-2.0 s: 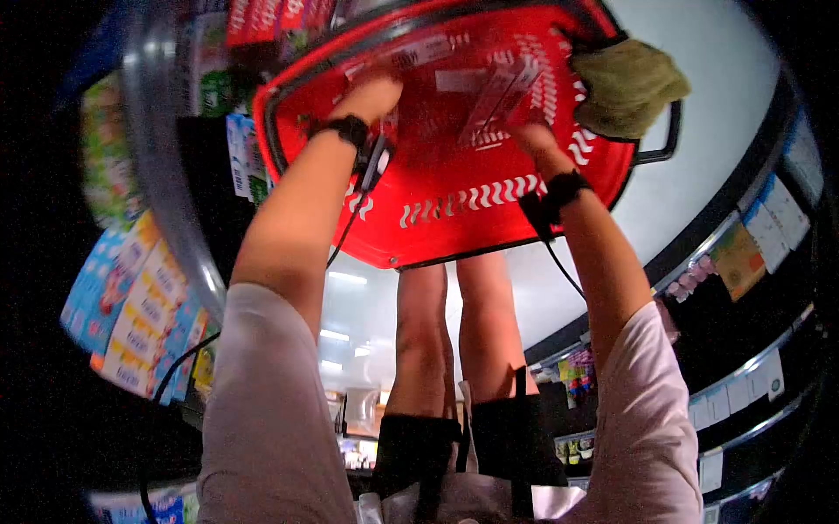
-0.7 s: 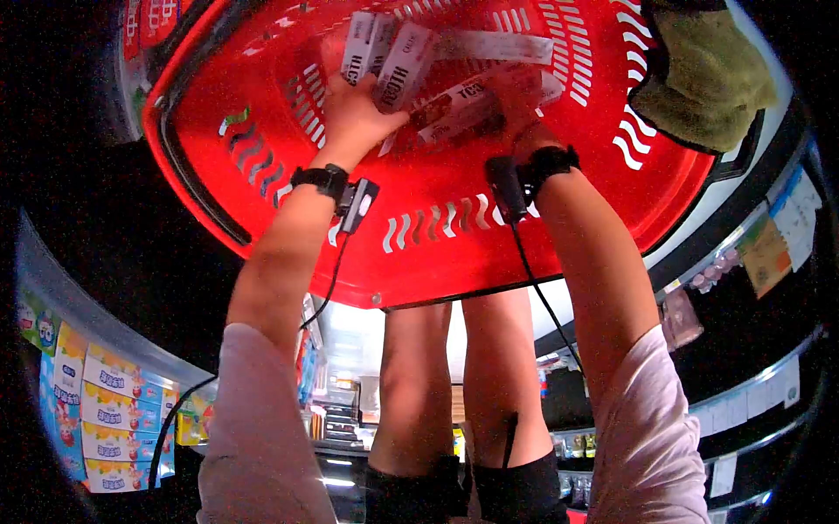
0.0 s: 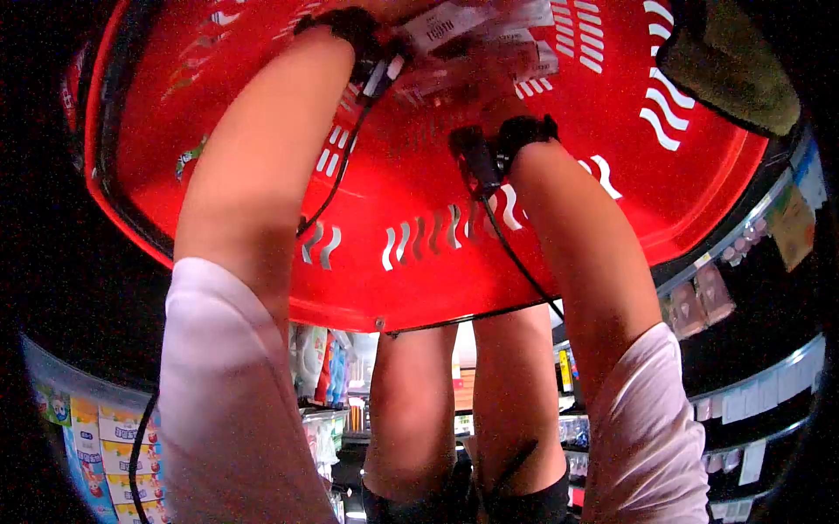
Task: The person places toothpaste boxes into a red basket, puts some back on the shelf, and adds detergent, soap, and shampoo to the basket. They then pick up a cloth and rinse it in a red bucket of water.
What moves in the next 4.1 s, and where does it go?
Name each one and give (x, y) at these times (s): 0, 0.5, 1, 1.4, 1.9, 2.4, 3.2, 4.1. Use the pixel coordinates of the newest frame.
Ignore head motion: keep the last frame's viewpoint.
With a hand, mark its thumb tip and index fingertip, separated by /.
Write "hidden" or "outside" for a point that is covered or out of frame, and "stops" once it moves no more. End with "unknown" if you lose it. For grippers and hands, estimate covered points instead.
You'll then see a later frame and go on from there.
left hand: (466, 4)/(464, 8) (440, 55)/(452, 64) unknown
right hand: (459, 80)/(466, 65) (489, 51)/(463, 56) unknown

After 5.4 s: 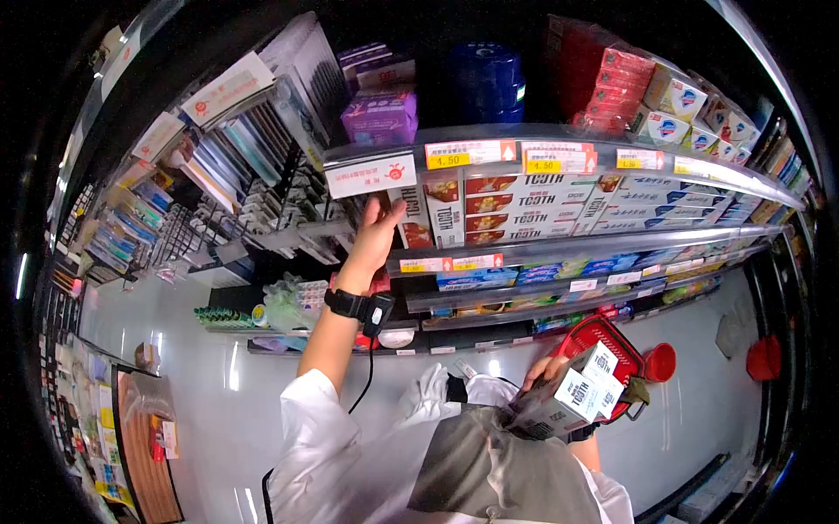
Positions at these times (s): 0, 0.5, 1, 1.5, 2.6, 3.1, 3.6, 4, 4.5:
white toothpaste box: hidden hidden hidden hidden (499, 406) (450, 336) (366, 211) (390, 210) (410, 212)
white toothpaste box: hidden hidden hidden hidden (561, 394) (542, 371) (547, 372) (551, 381) (547, 381)
left hand: (398, 201)/(395, 181) (417, 237)/(407, 223) (415, 229)/(404, 208) (417, 219)/(409, 199) (397, 222)/(399, 209) (450, 362)/(453, 330) (358, 207)/(360, 201) (388, 211)/(378, 203) (409, 227)/(397, 211)
right hand: (580, 378)/(548, 374) (582, 378)/(548, 374) (579, 370)/(541, 374) (570, 372)/(535, 379) (562, 373)/(527, 384) (539, 344)/(519, 348) (548, 380)/(514, 345) (553, 361)/(525, 357) (543, 371)/(515, 353)

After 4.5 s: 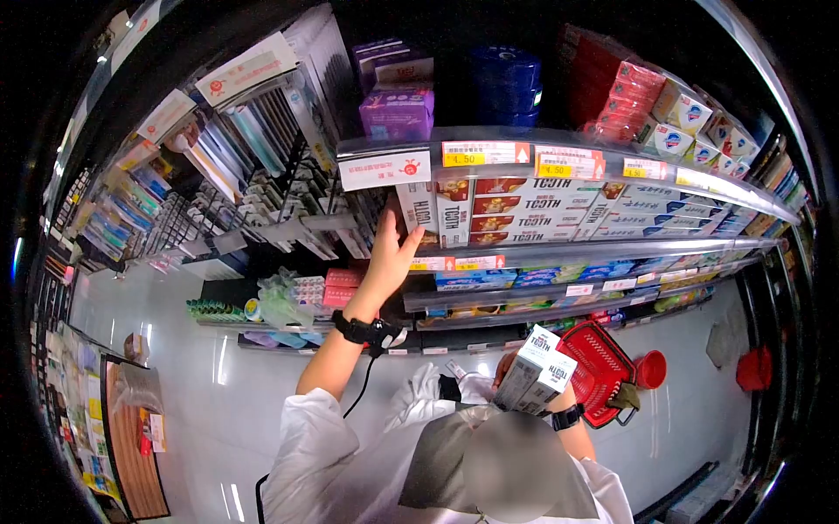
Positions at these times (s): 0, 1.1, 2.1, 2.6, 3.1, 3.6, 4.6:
white toothpaste box: hidden (487, 344) (351, 210) (367, 207) (390, 215) stops
white toothpaste box: (545, 383) (544, 377) (544, 365) (547, 365) (547, 361) (546, 360) (550, 354)
left hand: (415, 225)/(403, 208) (491, 330)/(502, 315) (333, 199)/(326, 185) (352, 192)/(340, 180) (375, 194)/(363, 173) (377, 190)/(360, 172) (374, 185)/(363, 170)
right hand: (542, 373)/(514, 354) (570, 365)/(516, 355) (576, 348)/(528, 355) (576, 347)/(528, 344) (577, 345)/(528, 344) (577, 344)/(527, 345) (577, 343)/(534, 336)

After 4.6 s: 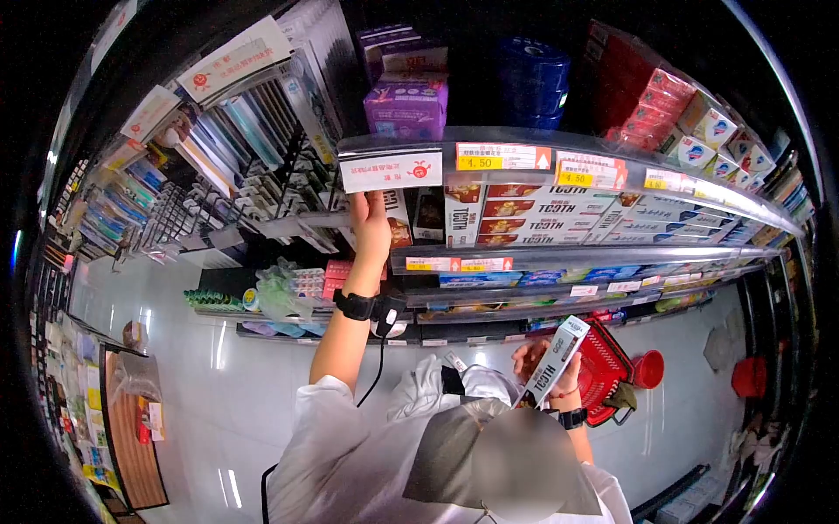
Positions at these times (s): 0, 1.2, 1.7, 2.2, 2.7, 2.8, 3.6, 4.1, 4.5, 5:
white toothpaste box: (396, 214) (399, 209) (390, 203) hidden hidden hidden hidden (388, 197) stops
left hand: (378, 182)/(366, 165) (386, 184)/(368, 165) (403, 212)/(380, 194) (400, 210)/(391, 197) (434, 168)/(426, 151) (434, 166)/(424, 148) (435, 162)/(420, 138) (451, 162)/(447, 144) (444, 166)/(444, 151) (435, 165)/(441, 155)
right hand: (582, 353)/(540, 343) (584, 352)/(536, 351) (581, 353)/(535, 357) (585, 359)/(540, 355) (589, 363)/(543, 366) (590, 365)/(544, 367) (583, 354)/(535, 349) (585, 351)/(532, 343) (582, 353)/(527, 348) (576, 350)/(526, 348)

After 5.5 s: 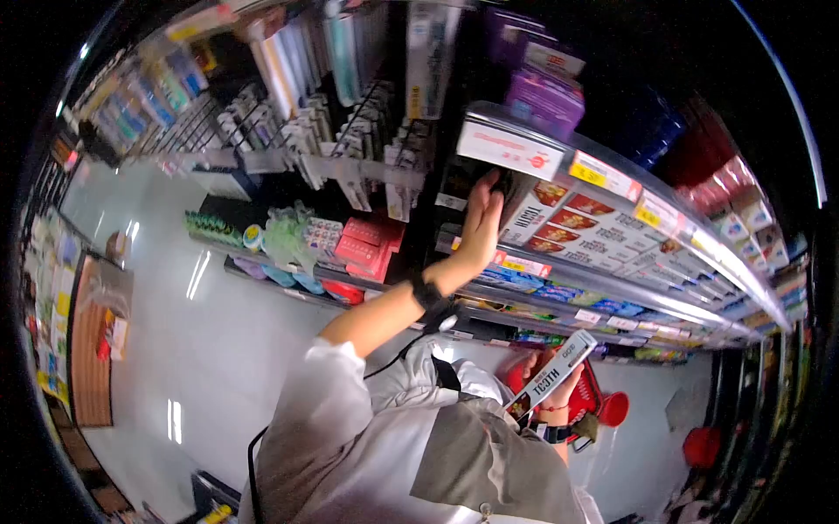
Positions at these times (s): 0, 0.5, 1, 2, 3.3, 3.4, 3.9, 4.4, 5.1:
white toothpaste box: (456, 182) (456, 182) (465, 182) (483, 182) (501, 173) (501, 172) (498, 173) hidden hidden
white toothpaste box: (551, 375) (537, 305) (515, 332) (512, 350) (512, 347) (514, 348) (520, 350) (522, 303) (477, 192)
left hand: (500, 196)/(498, 178) (514, 330)/(517, 302) (460, 176)/(448, 150) (483, 189)/(474, 163) (497, 181)/(493, 143) (496, 182)/(494, 145) (497, 190)/(492, 155) (502, 336)/(503, 295) (470, 192)/(465, 180)
right hand: (587, 359)/(548, 355) (556, 299)/(540, 283) (536, 315)/(511, 306) (534, 332)/(510, 325) (538, 324)/(515, 316) (539, 325)/(515, 318) (547, 328)/(521, 319) (529, 305)/(525, 284) (537, 316)/(527, 312)

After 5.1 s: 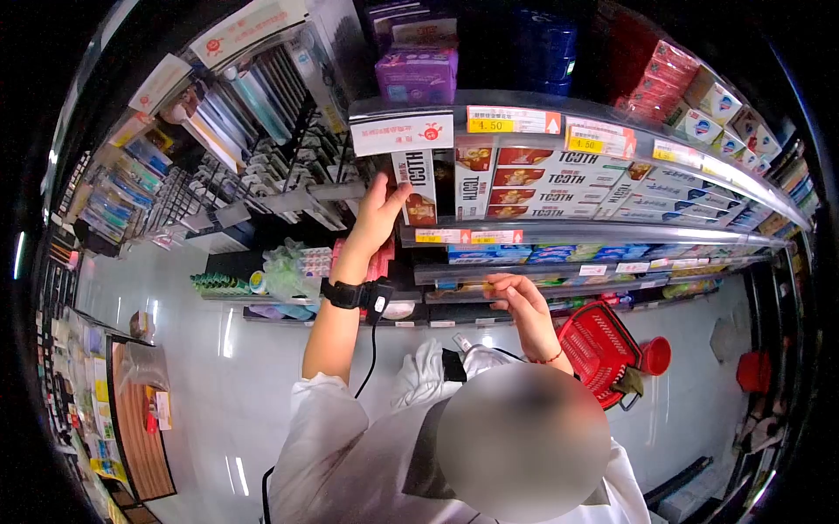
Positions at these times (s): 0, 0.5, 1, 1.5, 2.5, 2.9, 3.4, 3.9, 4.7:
white toothpaste box: (463, 343) (463, 343) (463, 343) (463, 343) (463, 343) (463, 343) (466, 349) (483, 364) (552, 319)
left hand: (407, 183)/(403, 173) (428, 181)/(414, 163) (422, 176)/(425, 153) (416, 165)/(416, 146) (400, 202)/(407, 182) (486, 360)/(494, 352) (481, 360)/(483, 354) (490, 363)/(494, 353) (560, 350)/(555, 311)
right hand: (509, 285)/(498, 283) (512, 286)/(502, 286) (460, 256)/(458, 242) (425, 227)/(415, 207) (552, 307)/(545, 296) (522, 383)/(521, 383) (509, 394)/(508, 394) (501, 390)/(502, 391) (549, 352)/(564, 322)

